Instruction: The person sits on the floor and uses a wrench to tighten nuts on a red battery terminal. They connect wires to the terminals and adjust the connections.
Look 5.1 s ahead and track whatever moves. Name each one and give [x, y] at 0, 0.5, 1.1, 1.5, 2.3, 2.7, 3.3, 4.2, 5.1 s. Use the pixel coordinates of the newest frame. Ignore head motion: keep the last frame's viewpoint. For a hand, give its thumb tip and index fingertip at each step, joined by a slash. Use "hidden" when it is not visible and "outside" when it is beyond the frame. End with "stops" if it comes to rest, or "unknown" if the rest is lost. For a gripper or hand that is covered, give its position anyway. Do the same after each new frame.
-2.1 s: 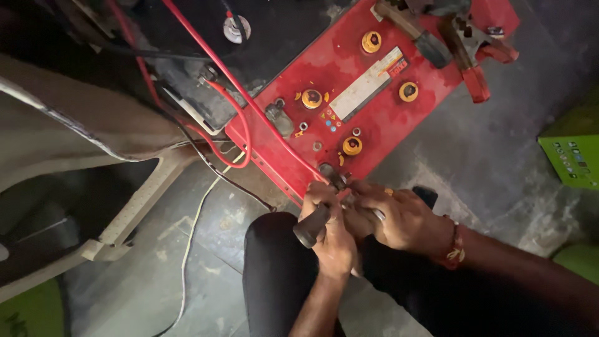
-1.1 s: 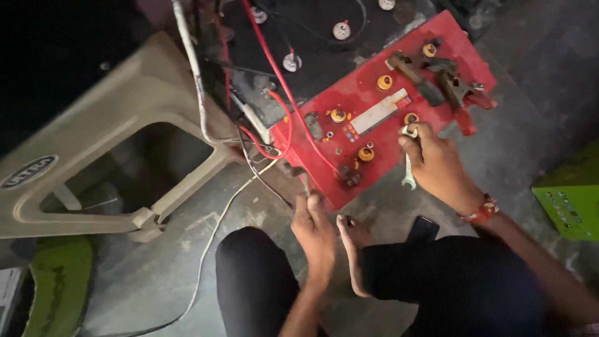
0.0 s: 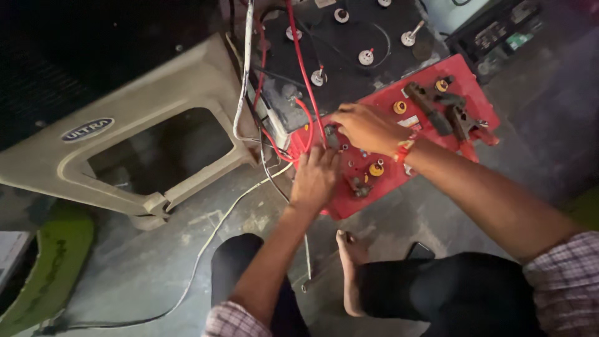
black and white battery cable: [268, 173] [268, 173] [260, 178] [268, 177] [307, 157] [355, 88] [370, 105] [395, 134] [428, 106]
left hand: [336, 170]/[339, 156] [324, 182]/[324, 162] [257, 165]/[250, 162] [273, 170]/[268, 171] [330, 156]/[334, 157] [352, 109]/[350, 108] [428, 100]/[416, 25] [316, 147]/[328, 153] [515, 60]/outside
right hand: [339, 131]/[333, 122] [328, 131]/[326, 127] [294, 116]/[299, 116] [295, 110]/[301, 109] [380, 176]/[369, 145] [386, 112]/[393, 111] [391, 141]/[388, 119] [395, 74]/[392, 64] [387, 159]/[381, 145]

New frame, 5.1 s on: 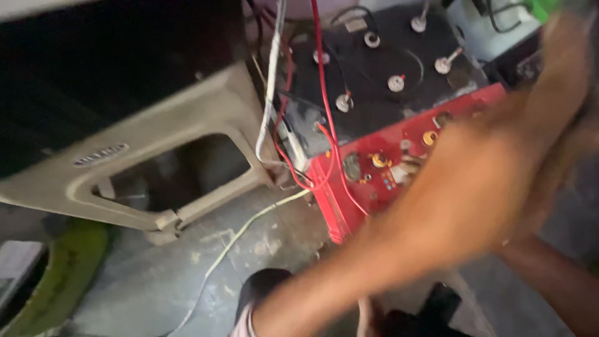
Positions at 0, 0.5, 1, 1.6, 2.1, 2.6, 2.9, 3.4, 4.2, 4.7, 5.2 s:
black and white battery cable: [458, 138] [476, 123] [444, 114] [448, 111] [455, 103] [457, 102] [452, 97] [453, 105] [419, 155] [394, 183] [390, 180]
left hand: [590, 120]/[578, 2] [363, 123]/[357, 95] [382, 140]/[354, 92] [341, 114]/[336, 95] [328, 149]/[331, 145] [332, 149]/[333, 146] [345, 158]/[337, 136] [335, 151]/[339, 138] [353, 154]/[337, 148] [353, 153]/[342, 144] [353, 155]/[338, 148]
right hand: [409, 189]/[404, 174] [409, 140]/[401, 140] [386, 128]/[380, 131] [383, 129]/[375, 131] [385, 130]/[378, 132] [386, 131]/[379, 136] [383, 135]/[375, 142] [387, 139]/[374, 150] [382, 160]/[380, 154] [398, 183]/[376, 169] [383, 168]/[372, 157]

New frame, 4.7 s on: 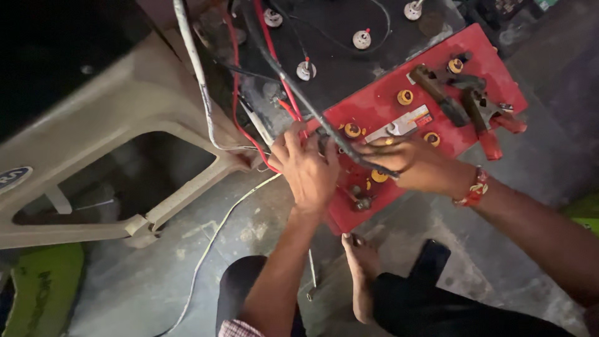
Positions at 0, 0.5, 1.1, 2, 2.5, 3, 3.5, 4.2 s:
black and white battery cable: [379, 168] [375, 164] [367, 164] [342, 96] [347, 124] [345, 135] [343, 65] [330, 66]
left hand: [330, 142]/[317, 135] [332, 144]/[314, 138] [314, 146]/[309, 133] [308, 139]/[317, 123] [305, 139]/[317, 123] [307, 139]/[319, 127] [310, 131]/[316, 121] [307, 139]/[327, 123]
right hand: [384, 167]/[358, 156] [366, 153]/[353, 142] [386, 156]/[367, 154] [352, 105]/[347, 103] [339, 137]/[341, 131] [343, 131]/[349, 126] [326, 111]/[333, 100] [323, 106]/[326, 108]

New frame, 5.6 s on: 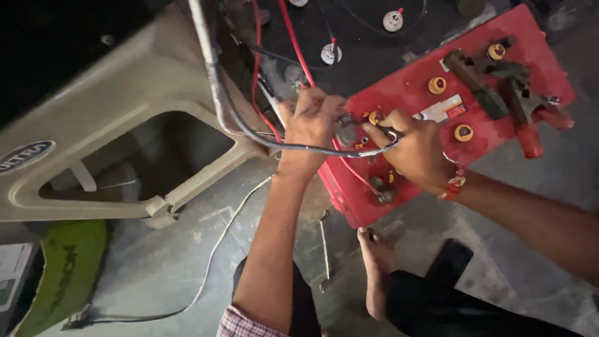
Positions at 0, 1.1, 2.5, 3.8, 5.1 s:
black and white battery cable: [360, 153] [372, 173] [410, 153] [346, 148] [446, 222]
left hand: [338, 122]/[341, 102] [338, 124]/[343, 109] [339, 123]/[343, 111] [345, 130]/[347, 113] [418, 108]/[345, 97]
right hand: [368, 126]/[386, 127] [371, 137]/[376, 127] [431, 97]/[444, 92] [398, 210]/[383, 205] [522, 267]/[504, 247]

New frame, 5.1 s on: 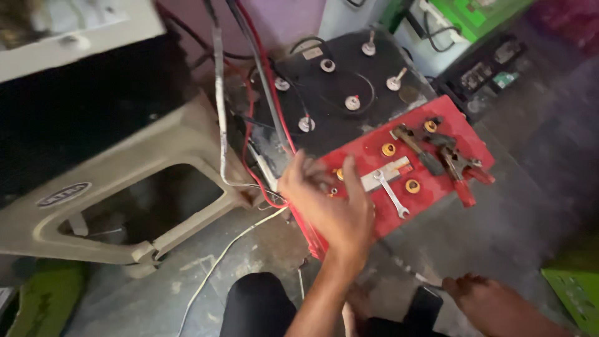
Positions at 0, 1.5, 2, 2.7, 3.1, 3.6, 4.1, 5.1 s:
black and white battery cable: [402, 265] [394, 150] [371, 150] [356, 146] [331, 131] [299, 109] [294, 107] [284, 108]
left hand: [348, 164]/[296, 158] [300, 167]/[300, 154] [299, 196]/[299, 190] [305, 188]/[302, 192] [304, 188]/[300, 188] [305, 188]/[301, 186] [304, 188]/[300, 185] [313, 179]/[297, 188]
right hand: [469, 300]/[452, 283] [351, 180]/[337, 173] [331, 175]/[319, 168] [312, 169]/[306, 169] [300, 165]/[299, 164] [295, 156]/[298, 156] [293, 154]/[298, 152] [287, 147]/[303, 149]

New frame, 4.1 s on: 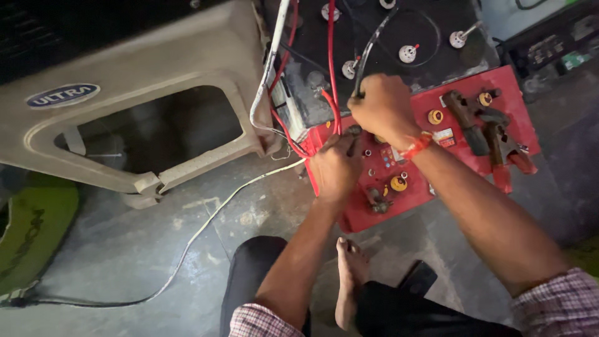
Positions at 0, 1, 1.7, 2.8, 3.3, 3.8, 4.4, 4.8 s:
black and white battery cable: [371, 42] [357, 41] [350, 43] [346, 42] [349, 40] [346, 38] [345, 41] [345, 50]
left hand: [357, 140]/[352, 136] [368, 133]/[348, 139] [365, 131]/[352, 141] [360, 130]/[348, 137] [367, 135]/[353, 140] [351, 137]/[350, 129] [350, 129]/[354, 124] [351, 129]/[356, 123]
right hand: [353, 100]/[358, 99] [348, 90]/[362, 97] [343, 102]/[353, 99] [334, 98]/[346, 96] [337, 94]/[346, 92] [338, 93]/[346, 91] [329, 86]/[343, 83] [375, 115]/[370, 112]

